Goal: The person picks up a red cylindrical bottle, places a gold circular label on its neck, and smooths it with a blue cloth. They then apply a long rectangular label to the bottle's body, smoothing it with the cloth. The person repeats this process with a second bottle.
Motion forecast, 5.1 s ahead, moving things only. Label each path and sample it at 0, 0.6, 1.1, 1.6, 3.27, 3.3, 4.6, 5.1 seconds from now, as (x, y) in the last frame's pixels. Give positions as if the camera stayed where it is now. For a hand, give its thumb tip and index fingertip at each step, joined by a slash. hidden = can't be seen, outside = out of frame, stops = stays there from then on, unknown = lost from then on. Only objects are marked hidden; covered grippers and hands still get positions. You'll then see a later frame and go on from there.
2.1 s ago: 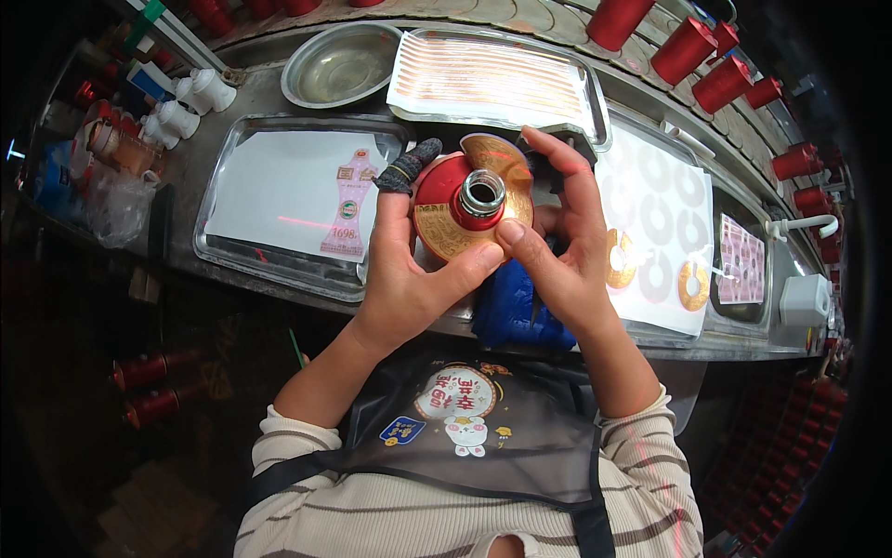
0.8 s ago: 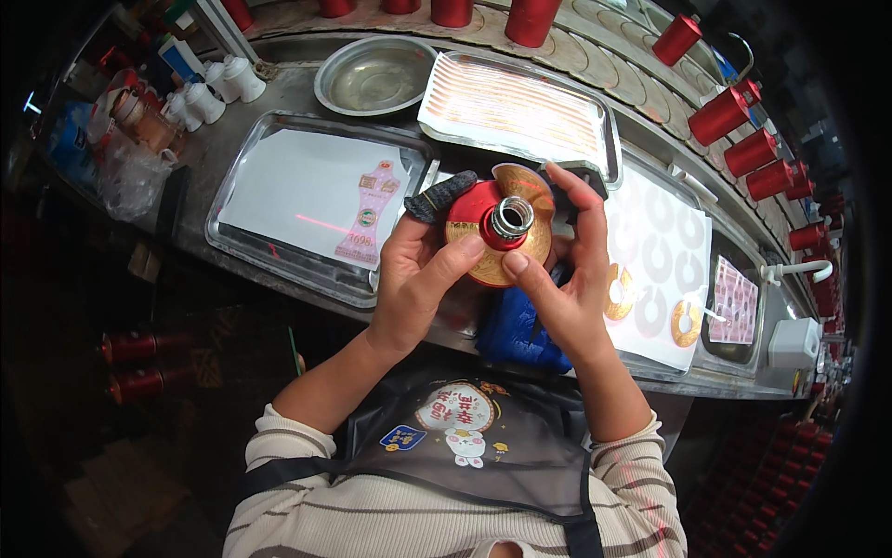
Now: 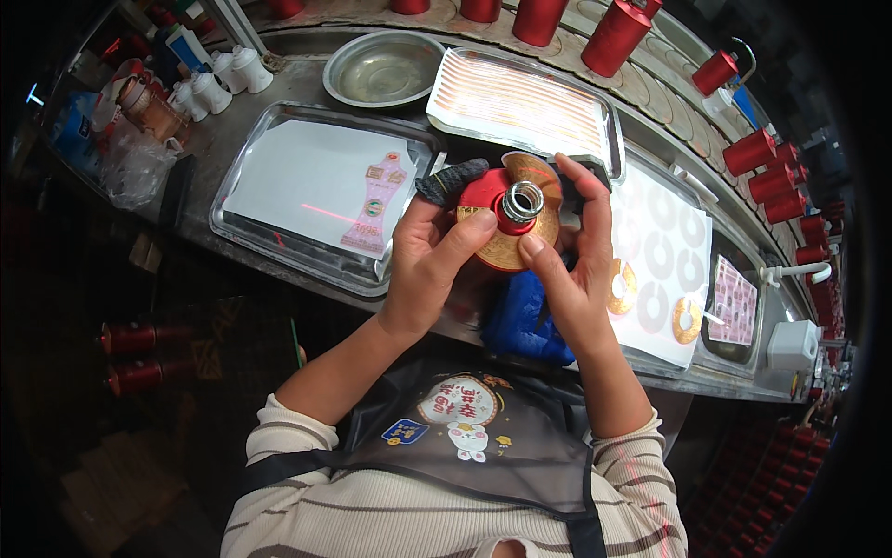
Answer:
gold ring label: (510, 244) (510, 243) (513, 246) (511, 244) (511, 247) (510, 247) (491, 250) (494, 249)
left hand: (484, 217)/(483, 171) (497, 237)/(483, 170) (479, 210)/(485, 174) (482, 216)/(482, 173) (478, 223)/(486, 174) (478, 223)/(486, 173) (520, 288)/(467, 180) (481, 298)/(490, 159)
right hand: (524, 236)/(560, 160) (519, 239)/(560, 160) (498, 246)/(559, 160) (506, 242)/(559, 159) (503, 248)/(559, 158) (503, 248)/(557, 157) (528, 230)/(540, 163) (526, 232)/(544, 166)

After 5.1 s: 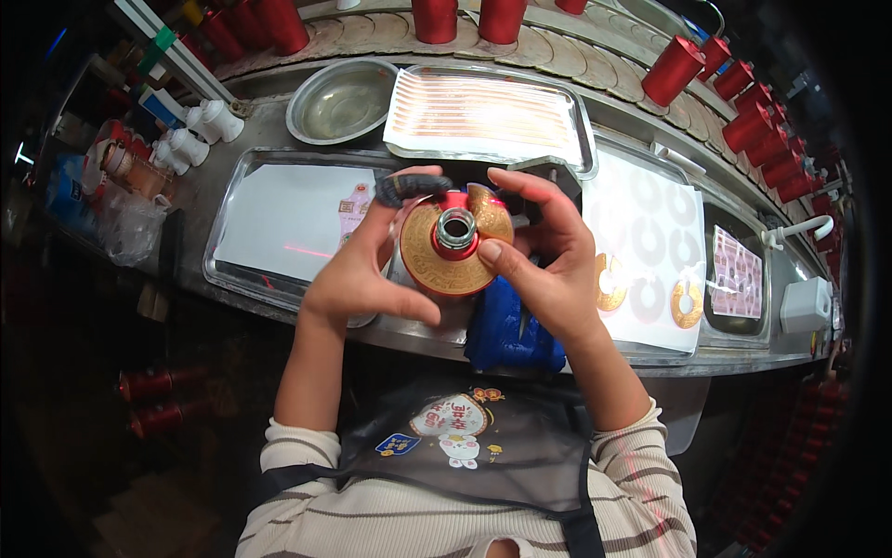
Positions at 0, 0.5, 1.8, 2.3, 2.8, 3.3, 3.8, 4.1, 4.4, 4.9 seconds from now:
red cylindrical bottle: (450, 246) (450, 249) (449, 249) (446, 250) (447, 250) (445, 250) (444, 253) (444, 251) (419, 252) (384, 201)
gold ring label: (452, 271) (452, 272) (452, 272) (447, 276) (452, 275) (450, 274) (452, 278) (452, 277) (411, 239) hidden
left hand: (445, 320)/(439, 180) (475, 310)/(445, 198) (434, 265)/(444, 196) (431, 276)/(445, 201) (435, 276)/(443, 198) (438, 276)/(443, 198) (440, 276)/(446, 199) (442, 275)/(444, 196) (389, 255)/(388, 188) (373, 226)/(381, 186)
right hand: (481, 249)/(492, 177) (489, 239)/(501, 175) (456, 276)/(481, 205) (459, 275)/(480, 206) (469, 267)/(477, 211) (465, 262)/(475, 210) (480, 249)/(478, 210) (475, 244)/(474, 212) (496, 209)/(486, 209) (439, 267)/(460, 238)

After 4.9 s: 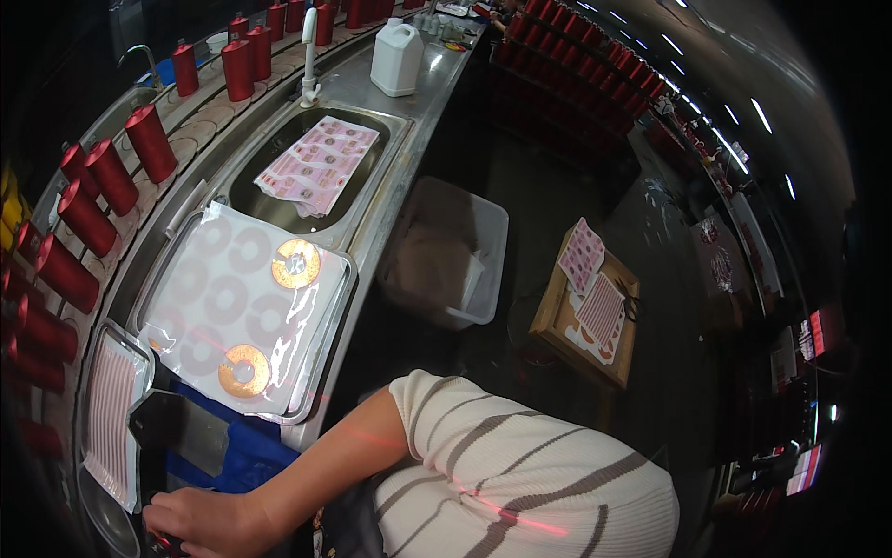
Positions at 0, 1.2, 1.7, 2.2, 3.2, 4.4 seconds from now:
red cylindrical bottle: (164, 538) (191, 528) (180, 531) (183, 519) (181, 500) (179, 508)
gold ring label: hidden (199, 530) (180, 530) (180, 518) (178, 501) (182, 506)
dark blue scraper: hidden (202, 520) (187, 521) (187, 528) (178, 518) (200, 539)
left hand: (180, 553)/(156, 535) (230, 540)/(165, 516) (192, 537)/(153, 521) (212, 507)/(157, 524) (209, 491)/(158, 505) (201, 489)/(158, 522)
right hand: (191, 541)/(168, 527) (217, 513)/(193, 533) (200, 517)/(180, 532) (202, 525)/(183, 541) (195, 521)/(173, 530) (204, 527)/(184, 542)

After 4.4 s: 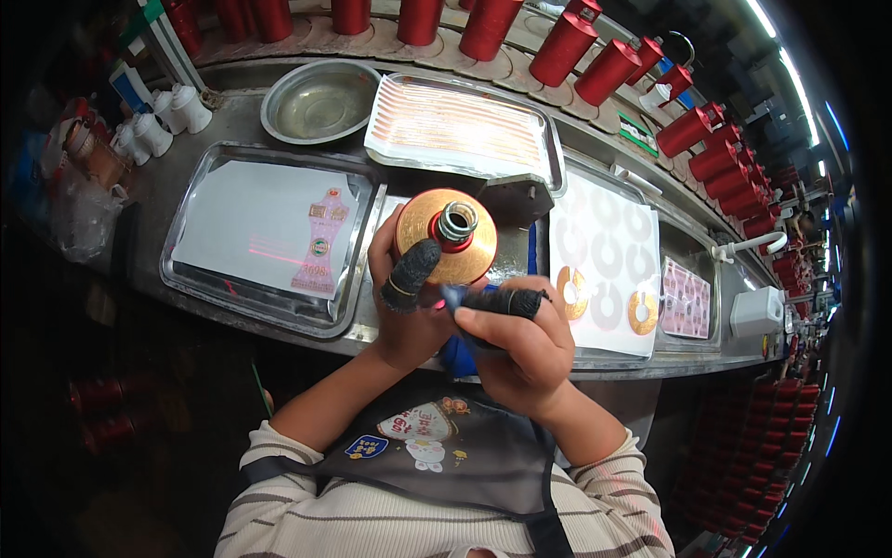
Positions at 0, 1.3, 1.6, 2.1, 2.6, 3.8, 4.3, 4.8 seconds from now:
red cylindrical bottle: (445, 248) (451, 250) (447, 262) (446, 260) (443, 250) (474, 255) (513, 303) (513, 289)
gold ring label: (452, 255) (460, 256) (459, 275) (450, 280) (447, 266) (480, 165) (514, 230) hidden
dark blue scraper: (470, 312) (537, 250) (499, 193) (480, 178) (516, 207) (568, 316) hidden hidden
left hand: (479, 280)/(410, 212) (490, 301)/(443, 205) (467, 328)/(453, 218) (464, 328)/(449, 214) (471, 304)/(434, 212) (516, 245)/(443, 171) (542, 277)/(491, 238) (544, 269)/(480, 226)
right hand: (478, 312)/(470, 295) (515, 236)/(527, 222) (477, 201)/(484, 183) (449, 182)/(458, 166) (494, 221)/(502, 200) (557, 306)/(557, 291) (520, 349)/(532, 290) (538, 326)/(528, 284)

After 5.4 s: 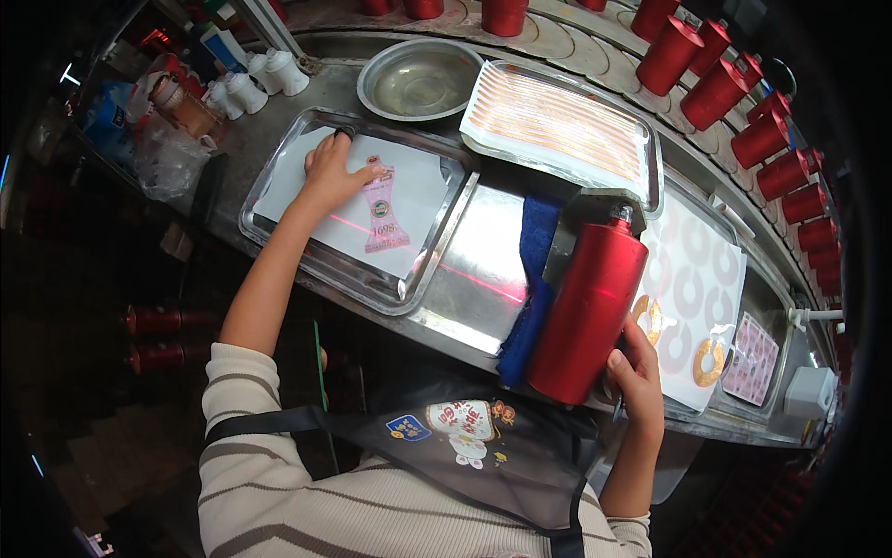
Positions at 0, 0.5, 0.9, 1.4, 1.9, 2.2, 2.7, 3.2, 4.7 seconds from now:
long pink printed label: (381, 206) (365, 194) (353, 181) (373, 168) (540, 324) (596, 325) (577, 309) (584, 315) (588, 320)
left hand: (379, 173)/(351, 146) (355, 154)/(344, 124) (345, 138)/(336, 124) (348, 139)/(348, 126) (495, 287)/(522, 257) (613, 252)/(625, 211) (571, 228)/(562, 175) (557, 356)/(548, 245) (558, 374)/(594, 286)
right hand: (610, 354)/(610, 308) (598, 356)/(618, 301) (589, 367)/(619, 310) (559, 394)/(617, 314) (568, 379)/(617, 305) (595, 370)/(626, 305) (559, 360)/(598, 297) (568, 367)/(605, 301) (572, 353)/(608, 280)

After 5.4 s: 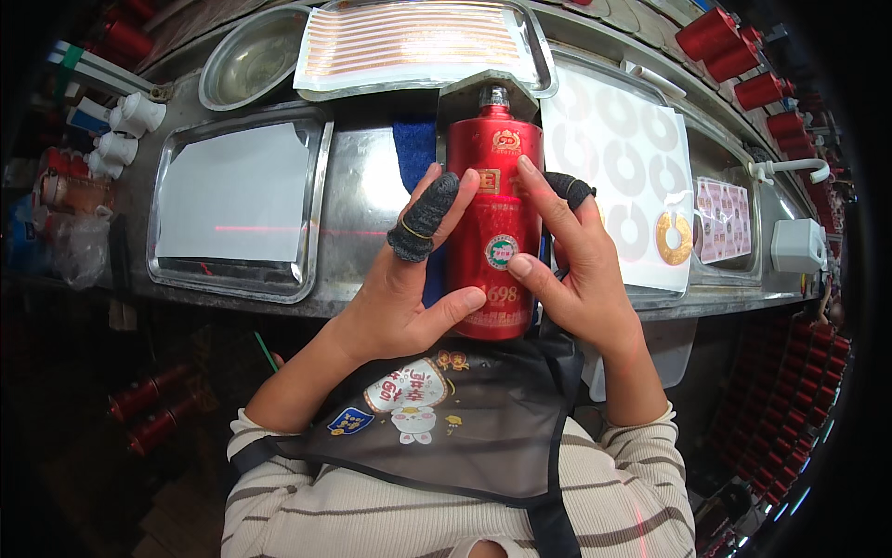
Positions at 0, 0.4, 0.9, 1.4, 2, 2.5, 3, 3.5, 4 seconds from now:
right hand: (514, 263)/(522, 168) (508, 270)/(515, 170) (510, 270)/(516, 167) (510, 281)/(516, 172) (507, 316)/(519, 174) (513, 327)/(526, 174) (511, 328)/(527, 173) (528, 292)/(548, 165) (519, 306)/(545, 179)

